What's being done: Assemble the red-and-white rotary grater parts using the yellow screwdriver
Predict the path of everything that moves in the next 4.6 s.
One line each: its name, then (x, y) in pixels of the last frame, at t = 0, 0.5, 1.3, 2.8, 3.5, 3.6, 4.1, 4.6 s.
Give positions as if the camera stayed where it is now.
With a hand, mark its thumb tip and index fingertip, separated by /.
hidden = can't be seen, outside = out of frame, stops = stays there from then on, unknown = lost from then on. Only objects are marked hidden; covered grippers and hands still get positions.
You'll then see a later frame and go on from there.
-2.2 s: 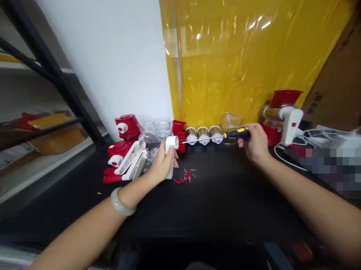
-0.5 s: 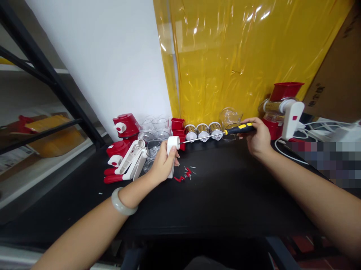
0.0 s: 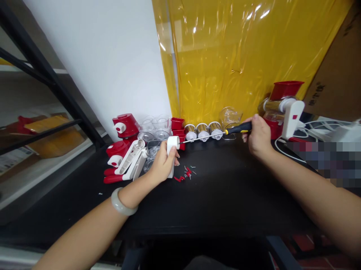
right hand: (256, 115)/(246, 124) (251, 120)/(247, 122) (256, 117)/(243, 122) (249, 119)/(240, 122) (247, 118)/(236, 126) (245, 120)/(234, 125) (241, 119)/(237, 124) (242, 122)/(235, 124)

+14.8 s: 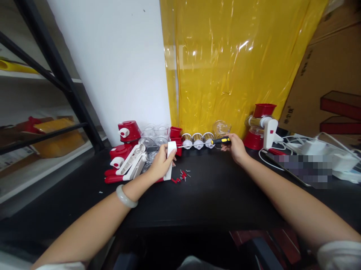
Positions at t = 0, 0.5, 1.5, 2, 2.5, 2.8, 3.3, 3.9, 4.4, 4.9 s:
white crank handle with red grip: (170, 160) (172, 150) (173, 157) stops
left hand: (176, 151)/(172, 150) (179, 139)/(175, 140) (180, 147)/(176, 145) (180, 147)/(176, 145) (180, 147)/(178, 143) (179, 146)/(177, 144) (174, 142)/(175, 144) stops
right hand: (228, 135)/(225, 136) (229, 128)/(228, 135) (228, 137)/(225, 144) (227, 138)/(225, 140) (229, 137)/(225, 140) (230, 138)/(228, 139) (232, 132)/(229, 136) (233, 131)/(230, 135) stops

